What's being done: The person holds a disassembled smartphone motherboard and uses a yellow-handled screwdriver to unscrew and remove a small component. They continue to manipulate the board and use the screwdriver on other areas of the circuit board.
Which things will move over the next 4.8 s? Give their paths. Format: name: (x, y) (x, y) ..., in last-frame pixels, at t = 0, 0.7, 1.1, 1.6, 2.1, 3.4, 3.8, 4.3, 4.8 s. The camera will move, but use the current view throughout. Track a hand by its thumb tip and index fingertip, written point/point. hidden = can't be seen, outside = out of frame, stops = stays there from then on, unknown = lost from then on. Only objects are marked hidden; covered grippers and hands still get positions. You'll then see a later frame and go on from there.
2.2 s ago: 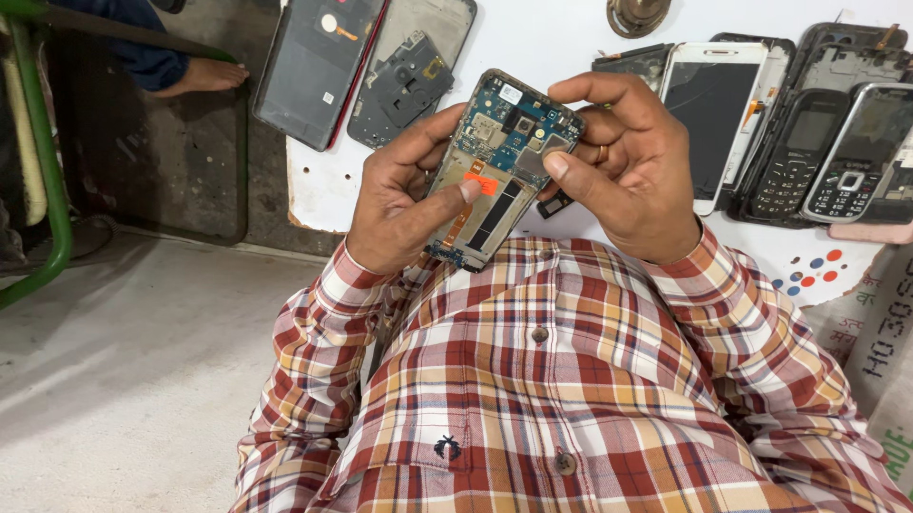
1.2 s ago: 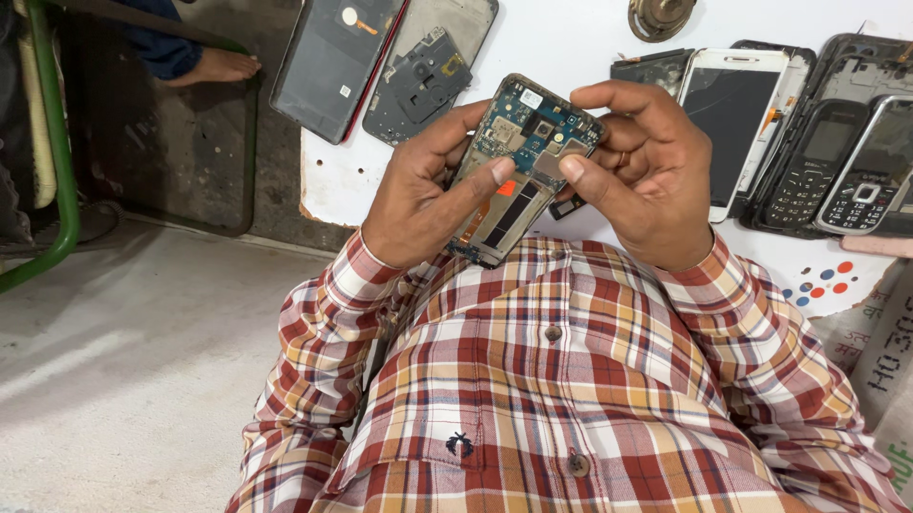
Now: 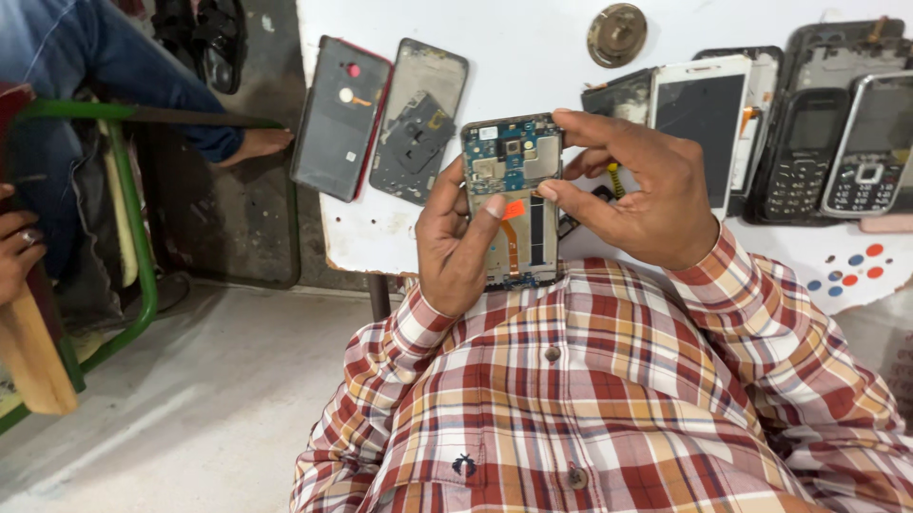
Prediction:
disassembled smartphone with exposed blue circuit board: (514, 202) (525, 202) (533, 203) (542, 204) (538, 206) (539, 185) (544, 192) (549, 190) (532, 203)
left hand: (495, 203)/(487, 147) (508, 199)/(491, 138) (519, 201)/(502, 139) (529, 203)/(511, 136) (523, 206)/(524, 160) (513, 212)/(511, 173) (519, 216)/(522, 183) (512, 222)/(516, 184) (490, 195)/(492, 145)
right hand: (548, 193)/(557, 116) (570, 187)/(571, 139) (570, 202)/(549, 147) (557, 196)/(557, 128) (539, 208)/(504, 155) (545, 204)/(589, 163) (536, 207)/(595, 168) (542, 207)/(596, 187) (573, 176)/(586, 113)

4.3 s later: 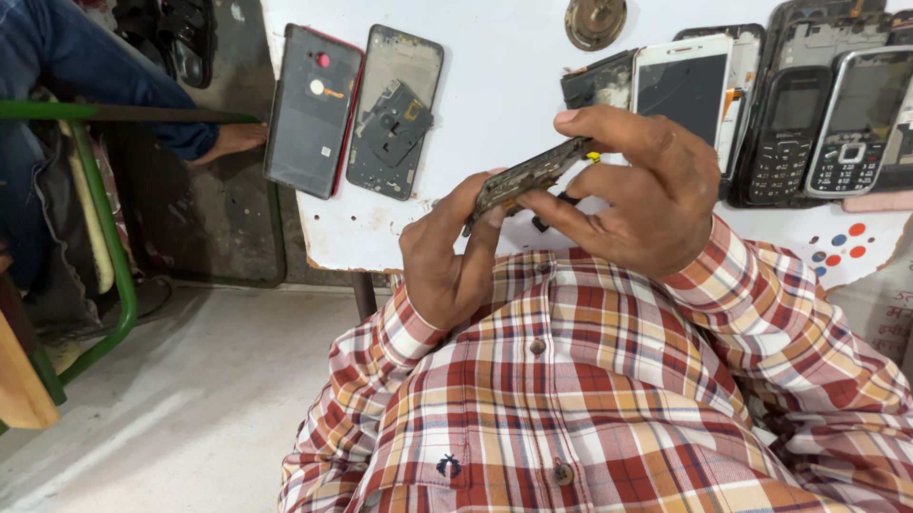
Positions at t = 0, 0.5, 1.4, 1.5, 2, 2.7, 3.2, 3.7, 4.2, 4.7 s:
disassembled smartphone with exposed blue circuit board: (526, 178) (511, 193) (515, 199) (515, 198) (511, 197) (510, 195) (508, 188) (507, 185) (514, 185) (521, 172)
left hand: (491, 213)/(493, 173) (466, 186)/(467, 133) (438, 165)/(454, 131) (438, 167)/(455, 133) (439, 171)/(457, 133) (443, 172)/(456, 130) (438, 169)/(449, 126) (439, 162)/(448, 120) (448, 177)/(442, 129) (398, 433)/(436, 383)
right hand: (521, 197)/(575, 174) (551, 163)/(561, 96) (560, 147)/(553, 105) (563, 147)/(554, 102) (562, 150)/(551, 111) (565, 148)/(554, 109) (565, 151)/(551, 116) (556, 159)/(546, 110) (539, 173)/(534, 117) (546, 167)/(545, 110)

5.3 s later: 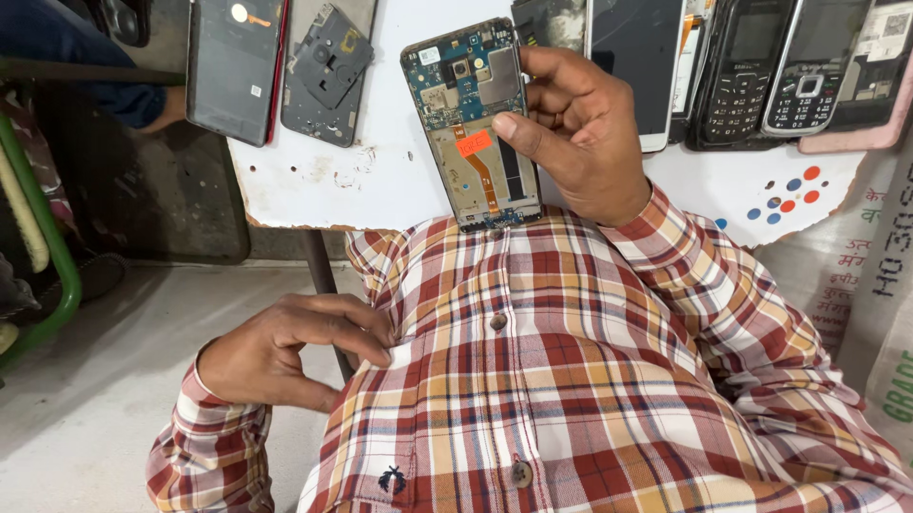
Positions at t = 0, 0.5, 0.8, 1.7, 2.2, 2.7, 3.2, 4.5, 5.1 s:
left hand: (346, 415)/(383, 362) (360, 390)/(383, 358) (364, 390)/(380, 355) (331, 404)/(358, 351) (403, 154)/(396, 106) (450, 148)/(438, 101) (447, 146)/(441, 101) (444, 144)/(442, 104) (440, 142)/(441, 102)
right hand: (504, 123)/(498, 59) (501, 128)/(494, 68) (503, 128)/(497, 72) (509, 126)/(508, 72) (502, 124)/(502, 75) (499, 130)/(497, 73) (494, 131)/(495, 67) (498, 134)/(523, 44) (500, 134)/(521, 44)

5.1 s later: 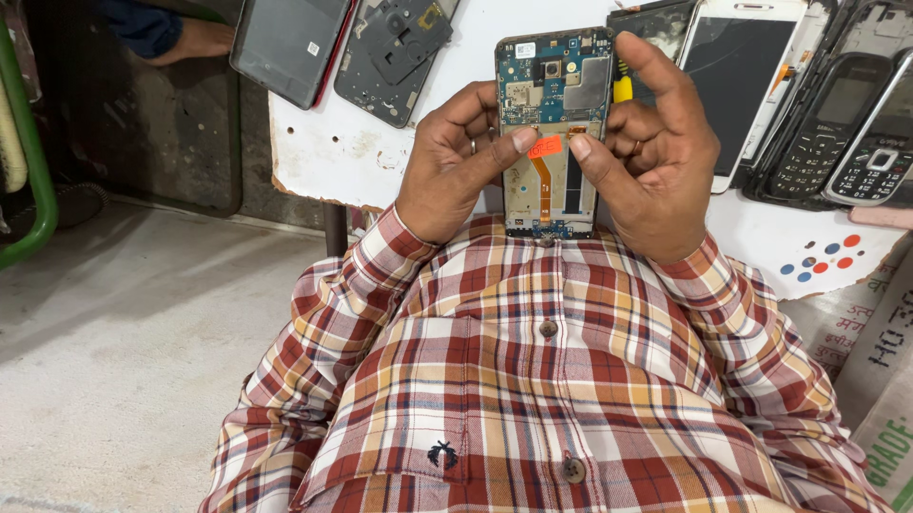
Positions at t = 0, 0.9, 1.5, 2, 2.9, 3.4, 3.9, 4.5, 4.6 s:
disassembled smartphone with exposed blue circuit board: (552, 134) (553, 136) (554, 136) (557, 137) (560, 134) (588, 132) (588, 138) (571, 142) (581, 141)
left hand: (526, 135)/(532, 95) (525, 136)/(534, 98) (529, 139)/(538, 99) (532, 146)/(537, 107) (536, 146)/(539, 95) (554, 163)/(559, 121) (555, 174)/(565, 132) (538, 171)/(546, 131) (540, 171)/(550, 136)
right hand: (582, 139)/(630, 54) (581, 140)/(631, 56) (583, 141)/(633, 56) (587, 144)/(642, 62) (590, 144)/(646, 61) (615, 134)/(680, 89) (611, 147)/(685, 97) (563, 176)/(618, 152) (571, 169)/(638, 140)

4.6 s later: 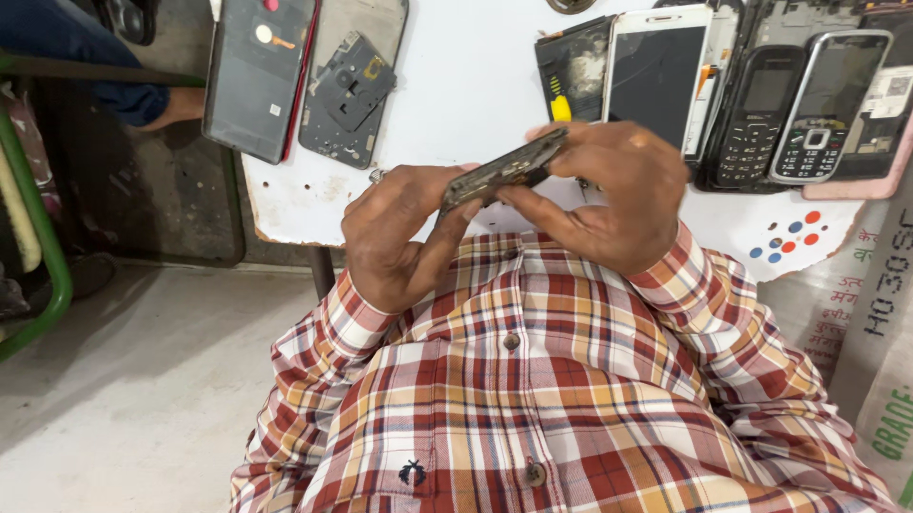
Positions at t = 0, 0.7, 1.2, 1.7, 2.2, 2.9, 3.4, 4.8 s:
disassembled smartphone with exposed blue circuit board: (504, 171) (492, 185) (507, 183) (491, 181) (482, 164) (486, 176) (488, 185) (455, 192)
left hand: (471, 202)/(469, 172) (475, 213)/(475, 176) (482, 212)/(488, 166) (477, 195)/(477, 152) (461, 161)/(461, 108) (470, 188)/(454, 136) (465, 191)/(459, 132) (422, 183)/(426, 124)
right hand: (506, 195)/(554, 162) (497, 202)/(547, 143) (502, 198)/(557, 151) (499, 191)/(560, 141) (489, 168)/(538, 90) (491, 182)/(532, 113) (500, 193)/(539, 116) (459, 185)/(486, 115)

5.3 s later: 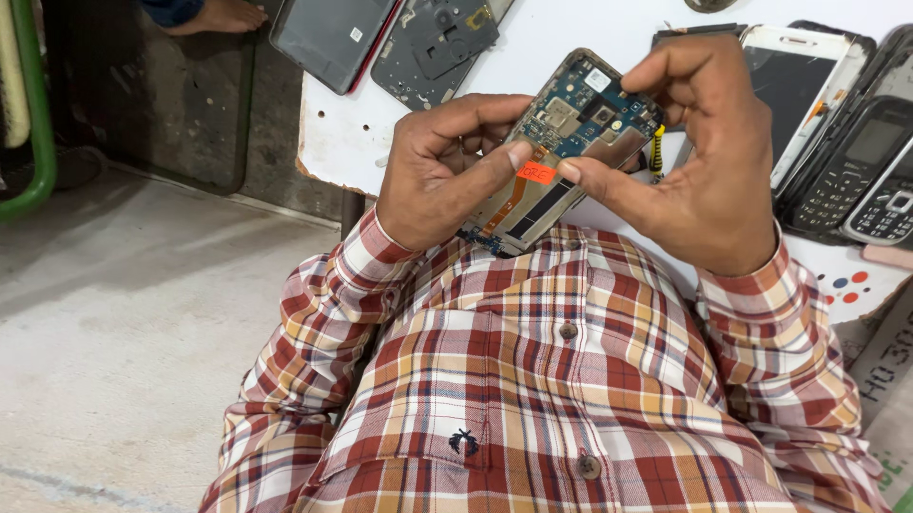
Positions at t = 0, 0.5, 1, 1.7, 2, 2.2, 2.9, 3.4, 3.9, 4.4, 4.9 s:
disassembled smartphone with exposed blue circuit board: (556, 157) (544, 154) (554, 133) (564, 114) (597, 161) (606, 131) (630, 96) (550, 95) (567, 109) (578, 116) (565, 113)
left hand: (519, 147)/(534, 99) (499, 125)/(530, 102) (496, 121)/(527, 93) (507, 149)/(519, 98) (500, 137)/(527, 110) (504, 140)/(517, 97) (547, 184)/(572, 126) (469, 82)/(598, 114) (514, 118)/(583, 126) (544, 158)/(559, 117) (494, 90)/(587, 106)
right hand: (570, 165)/(638, 87) (566, 161)/(632, 44) (591, 125)/(655, 8) (619, 121)/(631, 46) (620, 137)/(605, 99) (650, 94)/(676, 43) (682, 97)/(716, 38) (608, 168)/(636, 149) (556, 228)/(593, 159) (559, 202)/(600, 163) (535, 225)/(587, 151)

